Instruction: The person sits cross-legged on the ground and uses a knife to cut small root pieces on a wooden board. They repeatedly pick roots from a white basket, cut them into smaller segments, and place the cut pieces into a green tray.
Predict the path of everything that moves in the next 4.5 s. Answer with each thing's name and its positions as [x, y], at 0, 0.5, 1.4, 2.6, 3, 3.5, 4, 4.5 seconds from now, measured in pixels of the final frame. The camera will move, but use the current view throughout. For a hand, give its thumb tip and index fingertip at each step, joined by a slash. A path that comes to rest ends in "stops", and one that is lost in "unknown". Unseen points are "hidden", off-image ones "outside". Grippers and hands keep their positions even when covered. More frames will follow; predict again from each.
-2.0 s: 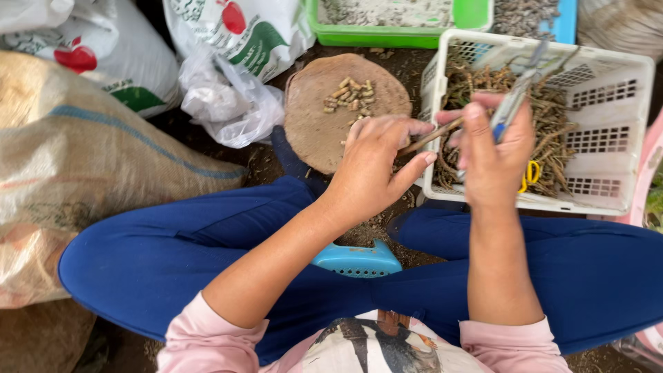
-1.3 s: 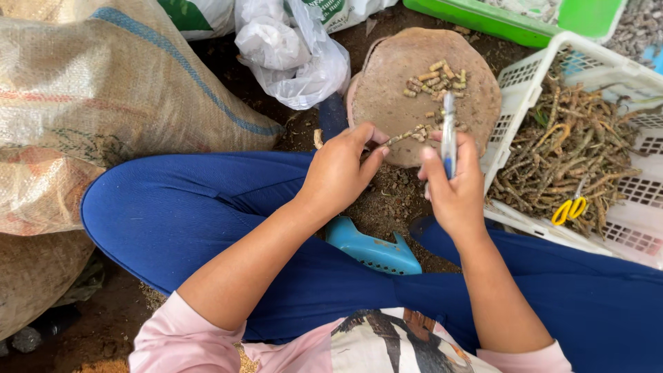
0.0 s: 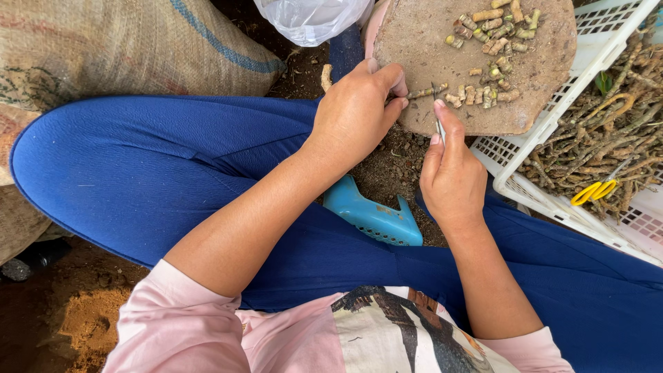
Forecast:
blue and silver utility knife: [439, 122] [431, 131] [433, 135] [419, 136] [433, 138] [422, 134] [421, 137] [420, 153]
long knobbly root: [406, 96] [405, 95] [395, 103] [377, 108] [391, 106] [389, 107] [393, 112] [387, 124]
left hand: [403, 103]/[395, 96] [402, 101]/[392, 93] [394, 107]/[390, 95] [376, 112]/[367, 104] [395, 114]/[380, 100] [394, 111]/[381, 102] [394, 119]/[378, 109] [399, 120]/[388, 110]
right hand: [436, 139]/[443, 104] [428, 145]/[437, 111] [428, 149]/[438, 116] [417, 150]/[423, 117] [429, 151]/[438, 118] [421, 149]/[425, 116] [420, 150]/[425, 117] [418, 164]/[421, 133]

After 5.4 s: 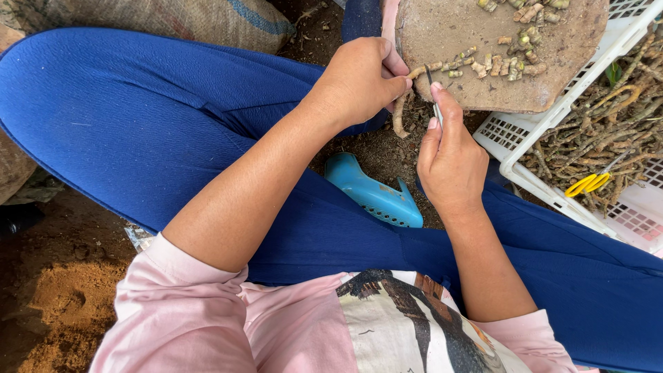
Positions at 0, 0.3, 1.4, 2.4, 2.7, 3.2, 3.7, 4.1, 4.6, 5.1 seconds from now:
blue and silver utility knife: [437, 108] [434, 104] [442, 104] [446, 106] [442, 105] [443, 106] [442, 112] [469, 104] [458, 101] [448, 104]
long knobbly root: [402, 95] [401, 98] [404, 87] [407, 63] [409, 59] [412, 60] [416, 67] [422, 68] [425, 64] [417, 64]
left hand: [406, 80]/[398, 74] [407, 80]/[399, 74] [427, 64]/[415, 56] [407, 68]/[411, 52] [409, 65]/[409, 43] [407, 63]/[412, 43] [413, 71]/[407, 53] [426, 70]/[418, 62] [426, 68]/[414, 53] [425, 70]/[413, 56]
right hand: [432, 121]/[440, 84] [433, 119]/[438, 82] [439, 117]/[446, 84] [444, 120]/[451, 87] [440, 118]/[443, 84] [442, 117]/[444, 83] [440, 123]/[445, 89] [461, 116]/[474, 82] [453, 115]/[464, 79] [446, 118]/[452, 83]

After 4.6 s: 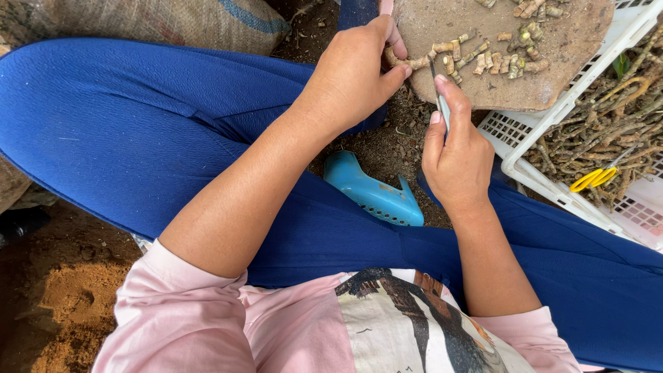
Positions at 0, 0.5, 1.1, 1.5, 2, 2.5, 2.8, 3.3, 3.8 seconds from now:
blue and silver utility knife: [441, 102] [431, 105] [443, 108] [433, 112] [436, 109] [439, 109] [438, 108] [431, 110] [433, 116]
right hand: [437, 115]/[446, 79] [429, 119]/[434, 83] [438, 124]/[447, 89] [431, 124]/[436, 91] stops

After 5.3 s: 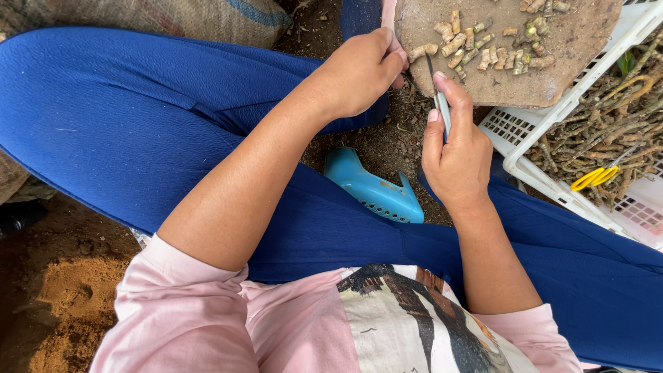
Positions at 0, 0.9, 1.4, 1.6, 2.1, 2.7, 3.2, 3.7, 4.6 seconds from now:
blue and silver utility knife: [440, 102] [434, 101] [429, 96] [429, 97] [585, 88] outside outside outside outside
round wooden cutting board: [509, 24] [509, 24] [509, 24] [509, 24] [509, 24] [509, 24] [516, 15] outside outside
pile of cut root pieces: [513, 35] [513, 35] [513, 35] [513, 35] [513, 35] [513, 35] [495, 21] outside outside
left hand: [406, 52]/[399, 60] [410, 55]/[397, 55] [410, 60]/[398, 55] [415, 69]/[401, 63] [405, 61]/[409, 38] [559, 114]/outside outside outside outside
right hand: [435, 112]/[442, 75] [432, 110]/[433, 74] [432, 107]/[431, 70] [430, 109]/[430, 71] [568, 109]/[596, 74] [639, 71]/outside [654, 48]/[660, 39] outside outside

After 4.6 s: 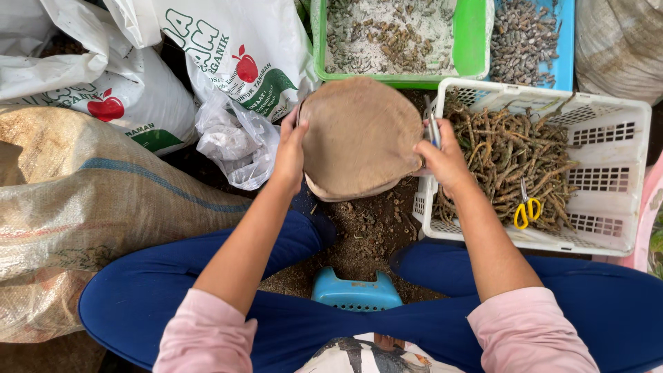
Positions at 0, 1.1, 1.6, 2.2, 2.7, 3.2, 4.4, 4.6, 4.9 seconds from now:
blue and silver utility knife: [432, 126] [510, 148] [494, 157] [498, 141] [496, 147] [496, 153] [514, 151] [565, 144] [622, 163]
round wooden cutting board: [359, 136] [358, 174] [357, 167] stops
branching clump of roots: hidden hidden hidden hidden hidden hidden [495, 141] [522, 135] [563, 145]
left hand: [307, 114]/[302, 93] [336, 181]/[321, 156] [334, 191]/[323, 168] [339, 188]/[319, 165] [336, 189]/[317, 166] [336, 191]/[316, 168] [335, 192]/[315, 167] [334, 195]/[314, 170] [357, 194]/[349, 171]
right hand: [411, 142]/[421, 118] [506, 149]/[509, 135] [486, 163]/[491, 156] [483, 148]/[501, 129] [482, 157]/[498, 146] [480, 160]/[499, 150] [492, 162]/[500, 156] [526, 145]/[532, 139] [573, 163]/[569, 158]

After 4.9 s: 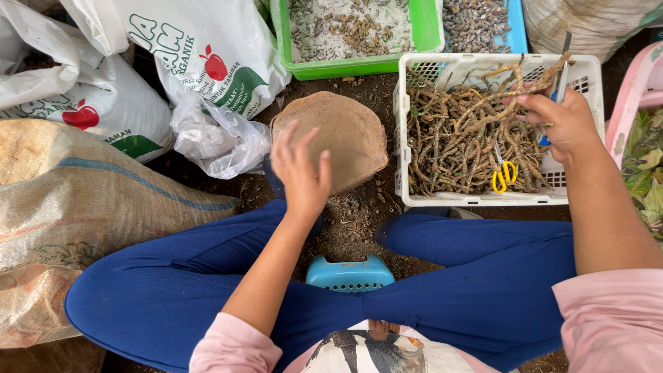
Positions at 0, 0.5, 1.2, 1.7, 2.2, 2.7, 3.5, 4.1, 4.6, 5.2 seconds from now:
blue and silver utility knife: [558, 85] [555, 92] [532, 105] [367, 165] [356, 159] [336, 154] [331, 157] [333, 162] [341, 147] [340, 154]
curved tan root: hidden [488, 90] [408, 98] [322, 170] [309, 150] [305, 146] [298, 148] [296, 151] [291, 144] [297, 133]
branching clump of roots: [518, 95] [522, 106] [485, 118] [454, 117] stops
left hand: [325, 152]/[314, 130] [473, 93]/[473, 76] [383, 117]/[394, 123] [332, 177]/[327, 180] [309, 161]/[304, 159] [307, 150]/[301, 148] [296, 158]/[295, 147] [295, 160]/[287, 156] [292, 152]/[283, 147] [293, 140]/[294, 144]
right hand: [518, 94]/[514, 91] [529, 116]/[517, 100] [505, 119]/[527, 111] [346, 180]/[341, 174] [357, 167]/[357, 157] [343, 165]/[333, 142] [339, 167]/[325, 144] [341, 173]/[328, 150] [343, 158]/[338, 137] [343, 166]/[334, 134]

